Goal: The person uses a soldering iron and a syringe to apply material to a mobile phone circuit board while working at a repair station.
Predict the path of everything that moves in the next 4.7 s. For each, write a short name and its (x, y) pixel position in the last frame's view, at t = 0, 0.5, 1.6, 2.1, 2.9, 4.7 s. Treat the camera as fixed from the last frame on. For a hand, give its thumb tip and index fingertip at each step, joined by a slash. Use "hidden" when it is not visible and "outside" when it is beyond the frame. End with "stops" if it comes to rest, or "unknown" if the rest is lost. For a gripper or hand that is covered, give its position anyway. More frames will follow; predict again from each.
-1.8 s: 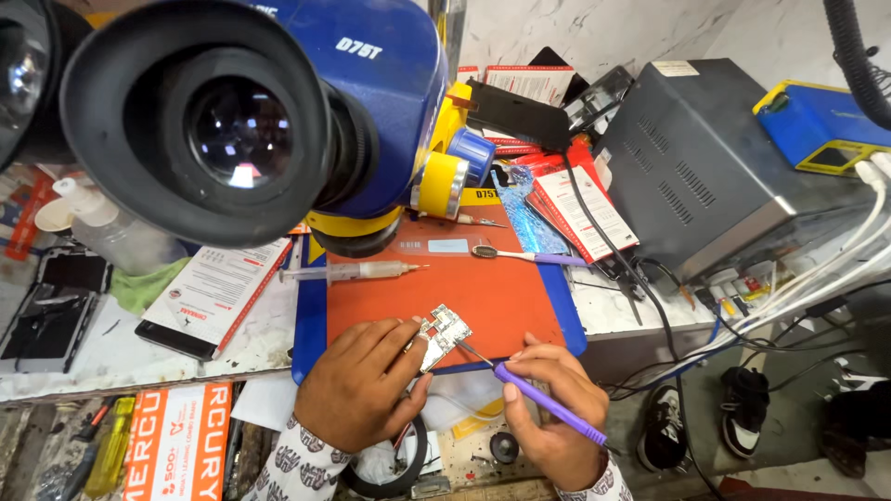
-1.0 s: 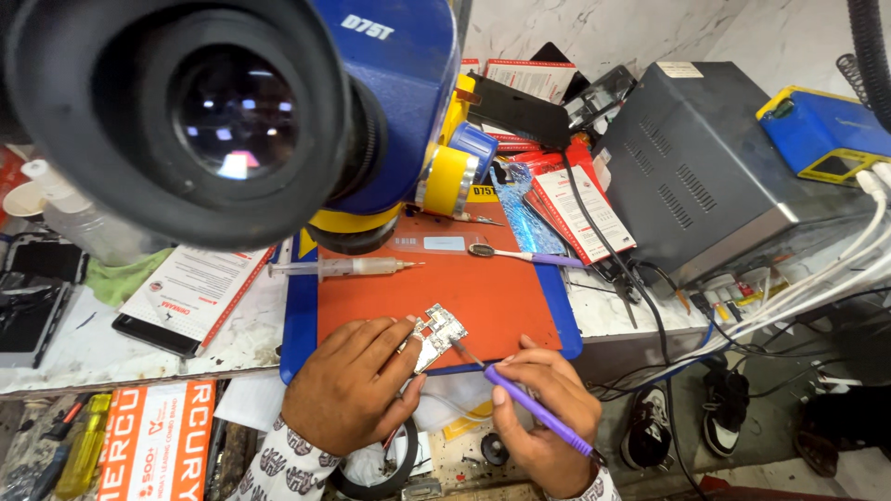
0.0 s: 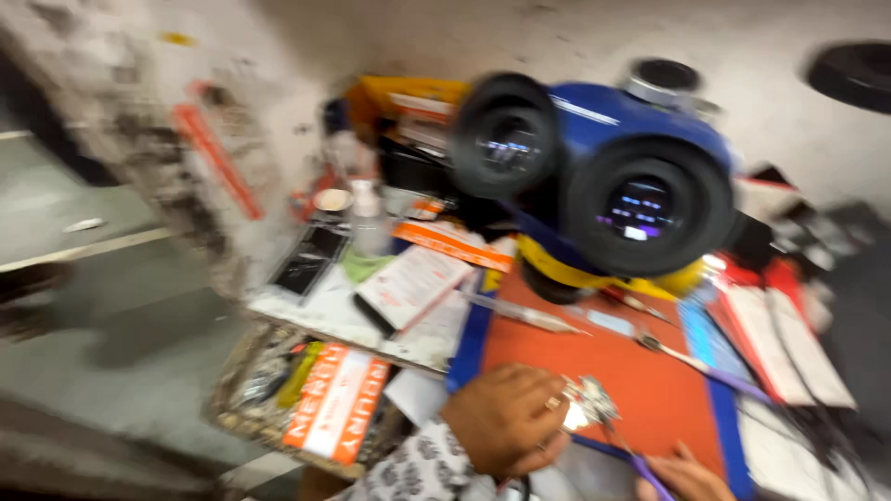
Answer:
purple-handled soldering iron: (646, 473) (632, 443) (667, 491) (661, 482) stops
left hand: (560, 439)/(563, 405) (561, 438)/(557, 412) (564, 425)/(571, 388) stops
right hand: (654, 460)/(659, 447) (645, 447)/(647, 432) (647, 470)/(650, 447) (639, 465)/(642, 442) (637, 466)/(641, 442) (644, 462)/(648, 440)

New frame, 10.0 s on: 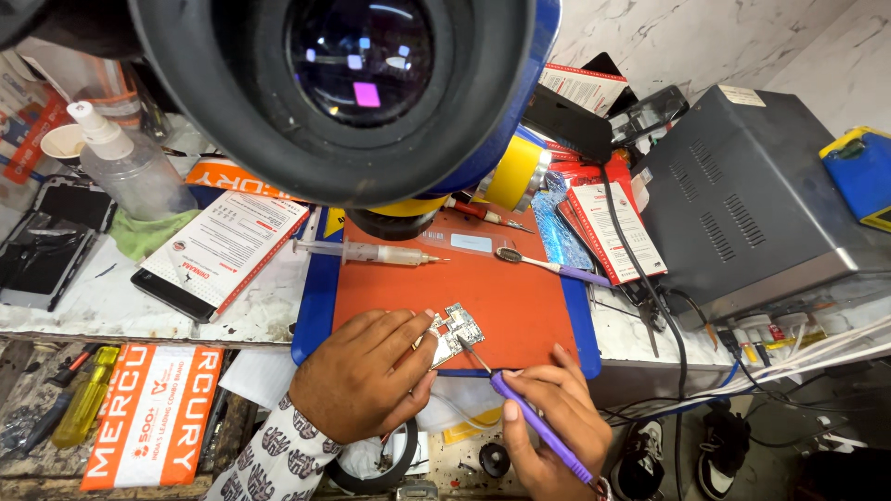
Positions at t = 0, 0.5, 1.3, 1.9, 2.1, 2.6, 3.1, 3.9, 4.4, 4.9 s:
purple-handled soldering iron: (528, 409) (531, 409) (543, 414) (555, 331) (552, 337) (548, 336) (549, 337) stops
right hand: (510, 402)/(511, 380) (511, 402)/(510, 378) (526, 401)/(526, 373) (544, 342)/(533, 326) (540, 347)/(529, 331) stops

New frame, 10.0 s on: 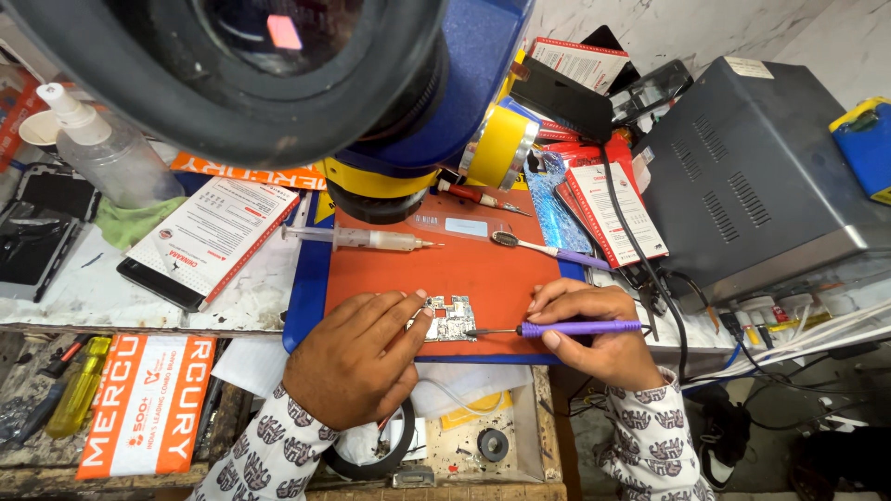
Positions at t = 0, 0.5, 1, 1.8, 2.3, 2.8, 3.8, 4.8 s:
purple-handled soldering iron: (560, 328) (558, 324) (573, 324) (536, 398) (528, 396) (534, 394) (536, 392) (496, 368)
small phone circuit board: (445, 319) (446, 319) (445, 319) (442, 326) (443, 326) (440, 327) (441, 327) (447, 351)
left hand: (408, 359)/(422, 315) (409, 360)/(422, 314) (412, 357)/(426, 308) (443, 368)/(421, 321) (442, 367)/(419, 323) (442, 368)/(420, 324) (441, 366)/(417, 323) (420, 368)/(421, 343)
right hand: (543, 334)/(534, 322) (545, 332)/(536, 320) (558, 326)/(550, 310) (515, 387)/(521, 361) (512, 386)/(519, 360) (514, 385)/(520, 359) (517, 381)/(522, 356) (510, 364)/(515, 345)

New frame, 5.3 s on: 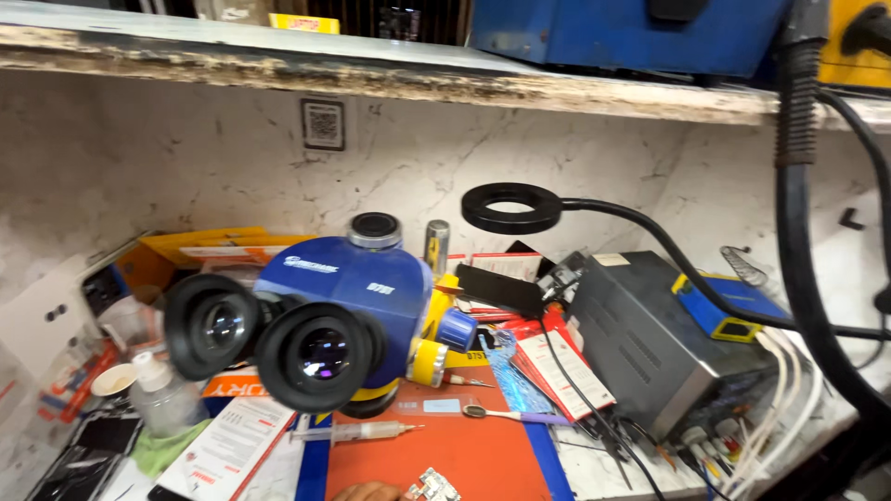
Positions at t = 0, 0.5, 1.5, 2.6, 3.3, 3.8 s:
small phone circuit board: (432, 488) (410, 491) (427, 497) stops
left hand: (405, 495)/(392, 492) (414, 489)/(401, 465) outside/(408, 496) stops

